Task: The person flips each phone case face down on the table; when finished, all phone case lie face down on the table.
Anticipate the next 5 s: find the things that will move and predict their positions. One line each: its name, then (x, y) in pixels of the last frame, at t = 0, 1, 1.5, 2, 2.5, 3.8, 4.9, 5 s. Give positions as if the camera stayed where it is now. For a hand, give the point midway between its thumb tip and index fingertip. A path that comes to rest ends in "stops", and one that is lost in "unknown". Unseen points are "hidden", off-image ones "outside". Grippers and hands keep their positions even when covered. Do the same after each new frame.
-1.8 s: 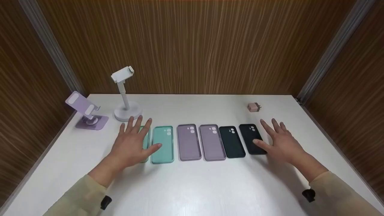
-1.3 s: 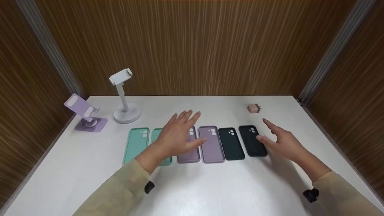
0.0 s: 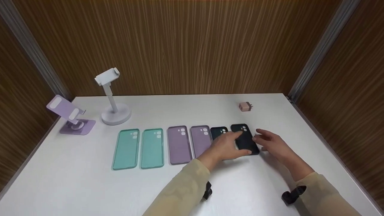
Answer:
left hand: (249, 139) (245, 143) (245, 144) (245, 144) (247, 140) (249, 131) stops
right hand: (258, 132) (256, 137) (256, 137) (257, 136) (258, 134) (253, 129) (248, 131) (248, 131)

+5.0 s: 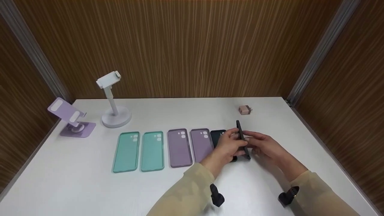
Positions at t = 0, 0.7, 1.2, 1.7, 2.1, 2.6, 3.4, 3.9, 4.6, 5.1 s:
left hand: (247, 134) (247, 135) (243, 138) (242, 140) (242, 141) (241, 141) (227, 133) (223, 142) (223, 147) (222, 148)
right hand: (248, 134) (256, 134) (255, 134) (253, 134) (252, 135) (252, 136) (247, 133) (238, 139) (237, 143) (236, 143)

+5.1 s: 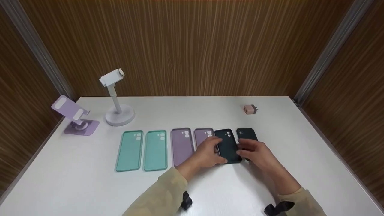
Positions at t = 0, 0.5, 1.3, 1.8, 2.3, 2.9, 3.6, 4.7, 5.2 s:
left hand: (227, 148) (226, 148) (232, 142) (235, 138) (234, 135) (232, 133) (231, 133) (224, 135) (226, 137)
right hand: (241, 144) (242, 140) (241, 138) (242, 137) (238, 136) (234, 138) (234, 140) (236, 140) (240, 138)

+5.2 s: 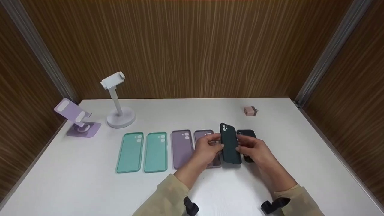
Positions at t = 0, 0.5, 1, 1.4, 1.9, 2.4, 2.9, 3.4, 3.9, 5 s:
left hand: (226, 139) (225, 142) (224, 143) (224, 143) (225, 143) (219, 141) (203, 143) (202, 147) (203, 150) (204, 152)
right hand: (239, 140) (240, 141) (239, 143) (240, 142) (241, 141) (240, 140) (226, 142) (221, 144) stops

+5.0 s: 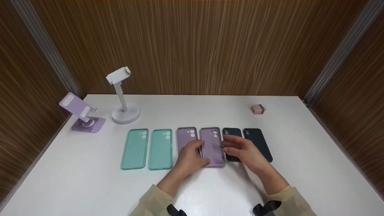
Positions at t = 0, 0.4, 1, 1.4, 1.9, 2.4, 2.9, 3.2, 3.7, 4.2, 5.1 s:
left hand: (210, 150) (210, 150) (211, 149) (211, 148) (214, 149) (215, 147) (218, 143) (218, 142) (218, 140) (216, 138) (209, 137)
right hand: (227, 141) (229, 138) (225, 138) (226, 139) (226, 139) (225, 139) (224, 138) (222, 138) (220, 140) (217, 143) (221, 142)

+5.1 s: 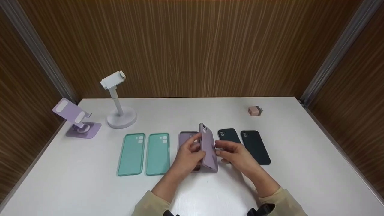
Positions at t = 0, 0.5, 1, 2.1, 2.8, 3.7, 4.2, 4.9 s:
left hand: (207, 140) (205, 139) (206, 142) (208, 148) (208, 149) (206, 144) (185, 145) (184, 149)
right hand: (219, 146) (221, 144) (223, 145) (225, 145) (225, 145) (225, 143) (208, 147) (203, 148)

